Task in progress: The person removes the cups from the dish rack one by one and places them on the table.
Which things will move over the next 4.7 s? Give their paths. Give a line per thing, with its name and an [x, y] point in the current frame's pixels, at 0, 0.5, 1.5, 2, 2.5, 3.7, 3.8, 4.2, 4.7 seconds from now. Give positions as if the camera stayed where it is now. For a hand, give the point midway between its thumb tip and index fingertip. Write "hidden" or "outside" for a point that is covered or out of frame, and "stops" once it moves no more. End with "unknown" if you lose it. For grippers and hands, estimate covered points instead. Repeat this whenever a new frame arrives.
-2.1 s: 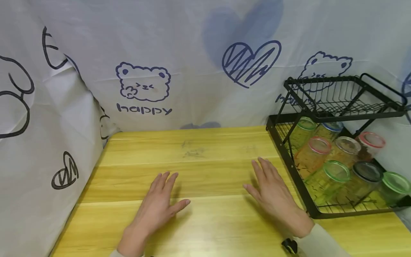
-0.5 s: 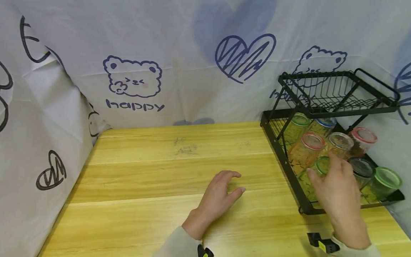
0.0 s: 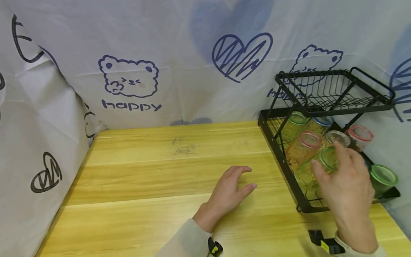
green transparent cup: [317, 168] [286, 160] [243, 158] [222, 161] [202, 165] [173, 158] stops
left hand: [250, 174] [246, 168] [226, 163] [206, 163] [185, 165] [172, 151] [171, 150] stops
right hand: [318, 151] [288, 145] [250, 145] [233, 147] [215, 151] [180, 160] [177, 161] [176, 160] [184, 161]

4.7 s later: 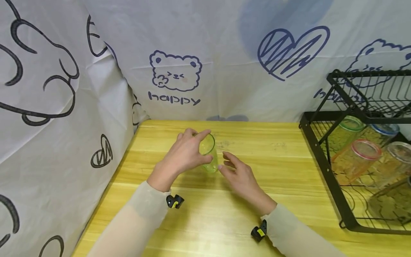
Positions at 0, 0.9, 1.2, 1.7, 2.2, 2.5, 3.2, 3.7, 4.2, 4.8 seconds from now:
green transparent cup: [209, 151] [181, 149] [175, 147] [172, 143] stops
left hand: [209, 142] [183, 137] [178, 134] [175, 130] [176, 128] [176, 128] [176, 130] stops
right hand: [219, 156] [270, 161] [286, 161] [305, 159] [316, 157] [322, 157] [336, 158] [353, 151] [355, 144] [348, 142]

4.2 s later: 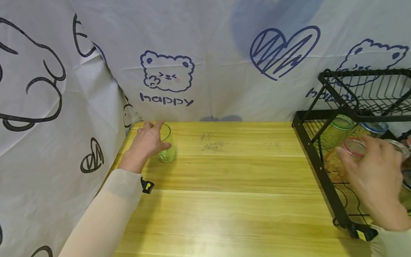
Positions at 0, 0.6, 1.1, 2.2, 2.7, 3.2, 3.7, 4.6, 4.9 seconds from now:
pink transparent cup: [344, 157] [341, 156] [340, 155] [340, 156] [342, 157] [351, 153] [334, 152] [312, 150] [303, 148]
left hand: [167, 132] [166, 132] [166, 132] [165, 131] [166, 130] [166, 130] [170, 126] [195, 131] [207, 135]
right hand: [346, 143] [340, 141] [336, 144] [337, 141] [338, 141] [359, 134] [345, 137] [323, 136] [314, 136]

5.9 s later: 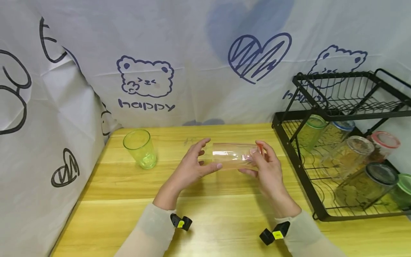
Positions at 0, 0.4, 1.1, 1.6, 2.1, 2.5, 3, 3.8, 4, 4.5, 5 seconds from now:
pink transparent cup: [235, 156] [231, 157] [229, 160] [226, 159] [221, 158] [203, 153] [187, 147] [181, 147] stops
left hand: [214, 149] [216, 152] [215, 154] [214, 155] [213, 153] [200, 146] [187, 139] [183, 137] stops
right hand: [250, 144] [244, 146] [242, 149] [240, 151] [238, 156] [258, 152] [292, 154] [289, 163] stops

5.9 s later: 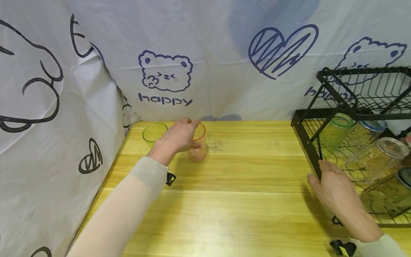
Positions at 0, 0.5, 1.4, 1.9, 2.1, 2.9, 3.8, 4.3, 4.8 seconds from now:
right hand: [308, 163] [308, 163] [307, 164] [308, 163] [314, 158] [333, 123] [326, 120] stops

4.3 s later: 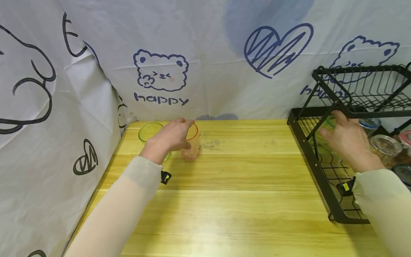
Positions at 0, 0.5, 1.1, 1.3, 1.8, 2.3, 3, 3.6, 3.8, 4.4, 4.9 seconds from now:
green transparent cup: [328, 130] [327, 133] [330, 137] [331, 139] [337, 141] [328, 139] [290, 145] [265, 154] [259, 155] [250, 156] [246, 156]
right hand: [322, 119] [319, 121] [323, 123] [325, 125] [330, 126] [326, 129] [297, 135] [276, 142] [269, 144] [261, 147] [258, 149]

